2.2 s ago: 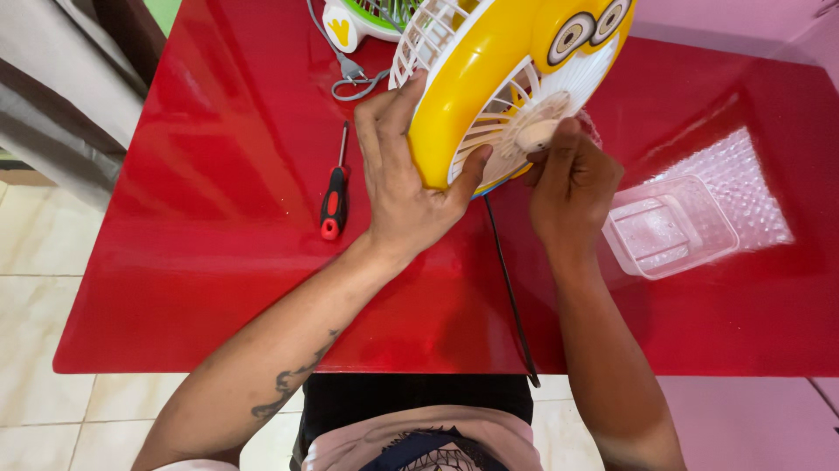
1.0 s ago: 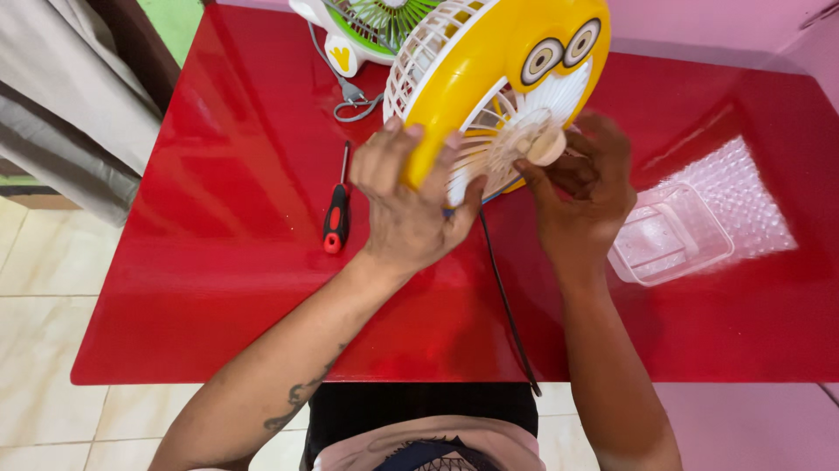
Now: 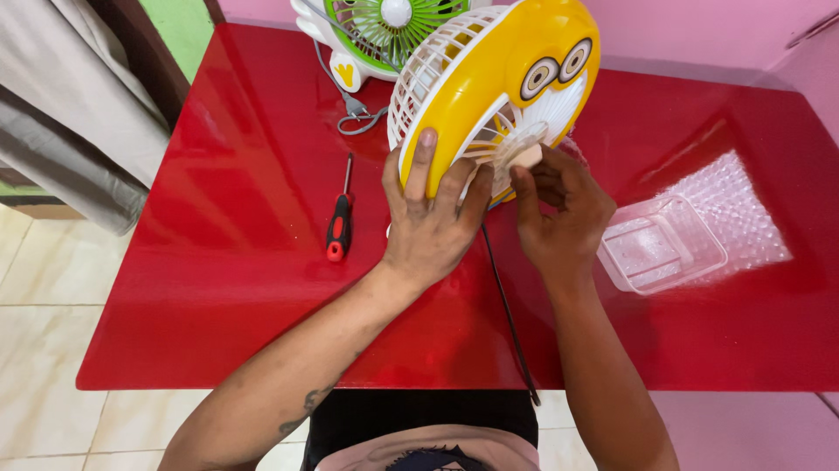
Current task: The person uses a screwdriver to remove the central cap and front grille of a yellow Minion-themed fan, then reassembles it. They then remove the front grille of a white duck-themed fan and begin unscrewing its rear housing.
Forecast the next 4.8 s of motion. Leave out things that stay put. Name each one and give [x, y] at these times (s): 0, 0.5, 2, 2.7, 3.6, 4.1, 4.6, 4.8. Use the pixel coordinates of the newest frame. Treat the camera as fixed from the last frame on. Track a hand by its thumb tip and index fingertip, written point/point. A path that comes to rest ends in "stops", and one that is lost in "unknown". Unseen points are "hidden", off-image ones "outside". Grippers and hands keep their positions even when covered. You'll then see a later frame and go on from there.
left hand: [477, 183]/[480, 167] [480, 184]/[484, 167] [485, 191]/[486, 192] [481, 192]/[484, 193] [483, 194]/[483, 194] [489, 196]/[486, 195] [492, 201]/[490, 195] [493, 203]/[489, 198]
right hand: [518, 168]/[534, 148] [522, 164]/[543, 142] [549, 143]/[558, 153] [546, 150]/[545, 171] [543, 163]/[536, 171] [534, 175]/[554, 144] [519, 169]/[545, 149] [522, 161]/[542, 140]

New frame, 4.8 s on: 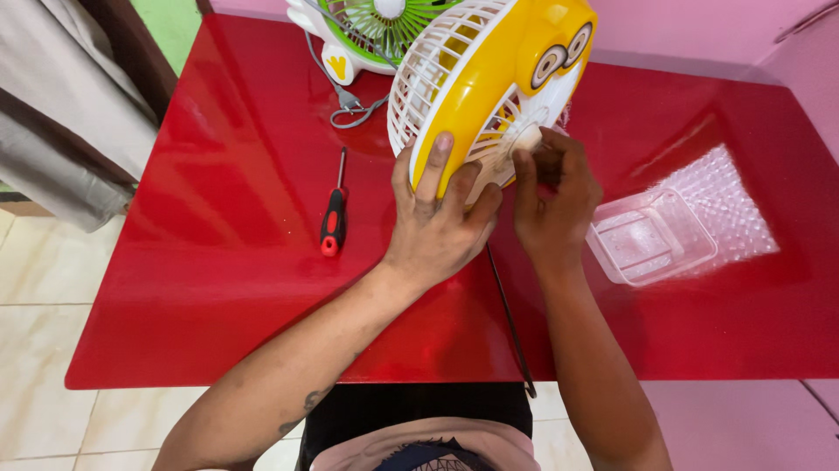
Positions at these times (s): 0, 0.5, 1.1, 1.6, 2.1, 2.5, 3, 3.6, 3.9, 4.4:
left hand: [488, 194]/[484, 188] [490, 198]/[485, 188] [493, 199]/[485, 189] [494, 199]/[485, 192] [496, 199]/[485, 191] [495, 200]/[485, 190] [498, 199]/[486, 189] [494, 202]/[484, 190] [497, 198]/[480, 166] [471, 160]/[416, 81]

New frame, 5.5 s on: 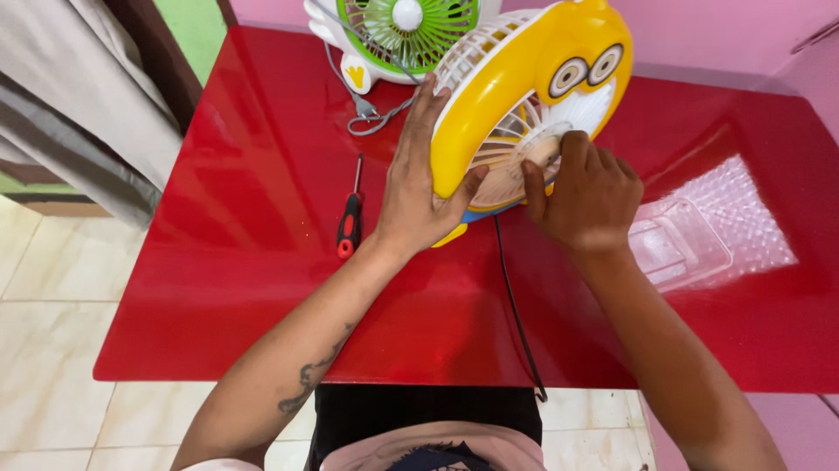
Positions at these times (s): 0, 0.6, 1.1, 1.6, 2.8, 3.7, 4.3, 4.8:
yellow Minion fan: [527, 115] [529, 110] [528, 113] [522, 119] [522, 119] [522, 119] [520, 95] [714, 15]
black power cord: [511, 304] [511, 304] [514, 292] [575, 318] [509, 201] [299, 100] [404, 184] [573, 98]
left hand: [480, 167]/[438, 87] [481, 157]/[442, 85] [475, 155]/[431, 73] [545, 278]/[561, 247] [503, 154]/[519, 158] [332, 30]/[321, 14] [450, 87]/[406, 17] outside
right hand: [528, 158]/[563, 151] [534, 136]/[549, 152] [501, 276]/[535, 276] [545, 290]/[535, 277] [496, 319]/[504, 259] outside/[701, 49] [576, 124]/[626, 59] [791, 33]/outside

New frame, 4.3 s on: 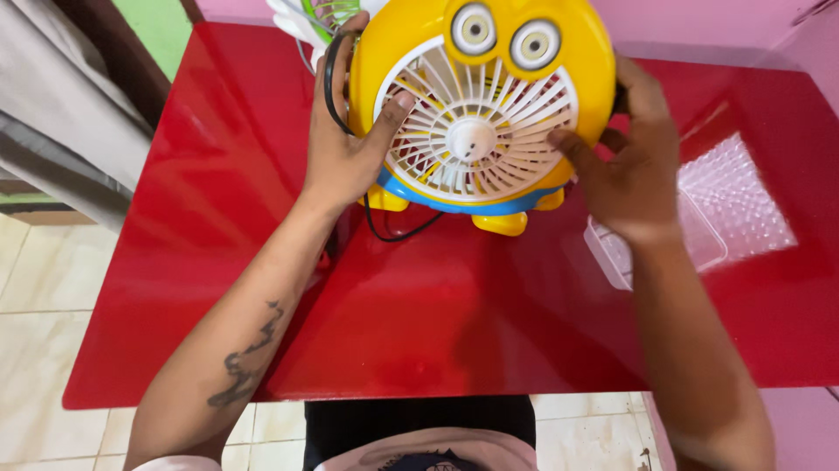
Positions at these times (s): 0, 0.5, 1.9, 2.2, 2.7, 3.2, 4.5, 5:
yellow Minion fan: [478, 105] [689, 2] outside outside stops
black power cord: [366, 203] [570, 67] [469, 11] stops
white and green duck fan: [321, 18] [321, 18] [321, 18] outside outside [397, 51] [421, 78] [418, 84]
duck fan's white center cap: [384, 3] [384, 3] [384, 3] [384, 3] [384, 3] [384, 3] [460, 101] [459, 102]
left hand: [410, 96]/[356, 25] outside [508, 37]/outside [370, 31]/outside [376, 44]/outside [382, 136]/[364, 76] [474, 118]/[455, 91] [459, 121]/[469, 96]
right hand: [546, 128]/[593, 57] [777, 13]/outside outside [500, 16]/outside [503, 14]/outside [537, 63]/[532, 58] [509, 65]/[510, 46] [508, 67]/[515, 49]

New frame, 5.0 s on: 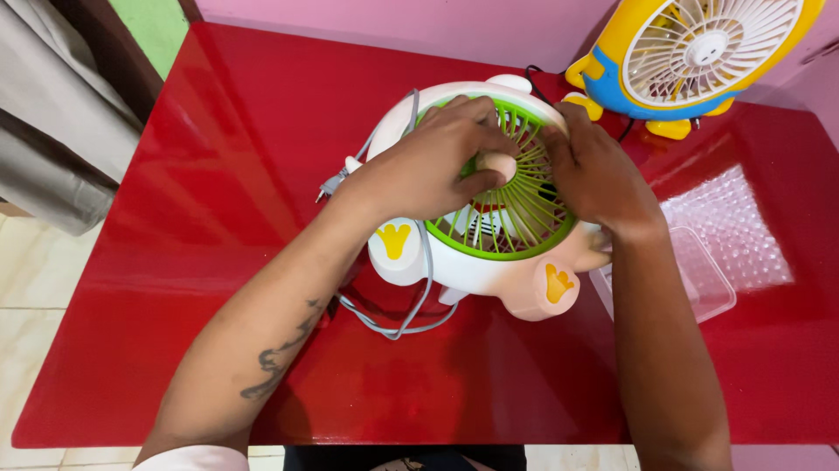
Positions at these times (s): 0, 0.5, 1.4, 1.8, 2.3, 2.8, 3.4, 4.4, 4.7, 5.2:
white and green duck fan: [488, 194] [486, 200] [484, 209] stops
duck fan's white center cap: [498, 166] [490, 171] [487, 180] [497, 181] [489, 187] [497, 186] [494, 188] [499, 181] stops
left hand: [496, 186]/[509, 161] [499, 198]/[507, 150] [502, 204]/[523, 156] [502, 207]/[502, 170] [473, 200]/[513, 174] [514, 205]/[508, 172] [491, 207]/[504, 172] [521, 213]/[500, 162] [482, 200]/[522, 173] [504, 212]/[508, 165]
right hand: [550, 130]/[557, 109] [551, 144]/[562, 119] [541, 140]/[551, 122] [542, 134]/[548, 123] [544, 135]/[550, 128] stops

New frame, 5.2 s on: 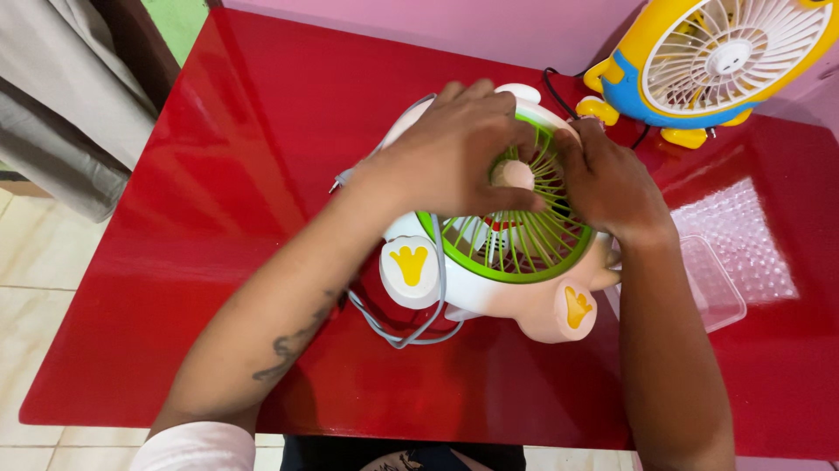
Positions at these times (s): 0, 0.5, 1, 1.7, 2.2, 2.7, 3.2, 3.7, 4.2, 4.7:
white and green duck fan: [499, 207] [498, 207] [493, 208] [495, 209] [503, 197] [503, 197] [503, 216] [483, 212] stops
duck fan's white center cap: [514, 178] [513, 178] [511, 182] [510, 179] [645, 185] [648, 262] [647, 273] [645, 290] hidden hidden
left hand: [518, 209]/[524, 163] [521, 213]/[519, 146] [532, 177]/[490, 154] [448, 204]/[489, 134] [558, 259]/[601, 187] [608, 369]/[631, 338] [504, 184]/[485, 158] [500, 188]/[459, 122] [496, 172]/[455, 112] [501, 184]/[473, 124]
right hand: [565, 132]/[568, 131] [563, 137]/[568, 128] [546, 190]/[536, 138] [504, 222]/[504, 146] [633, 196]/[643, 159] [637, 266]/[646, 236] [572, 206]/[573, 175] [557, 220]/[553, 172] [536, 203]/[552, 171] [546, 196]/[575, 189]

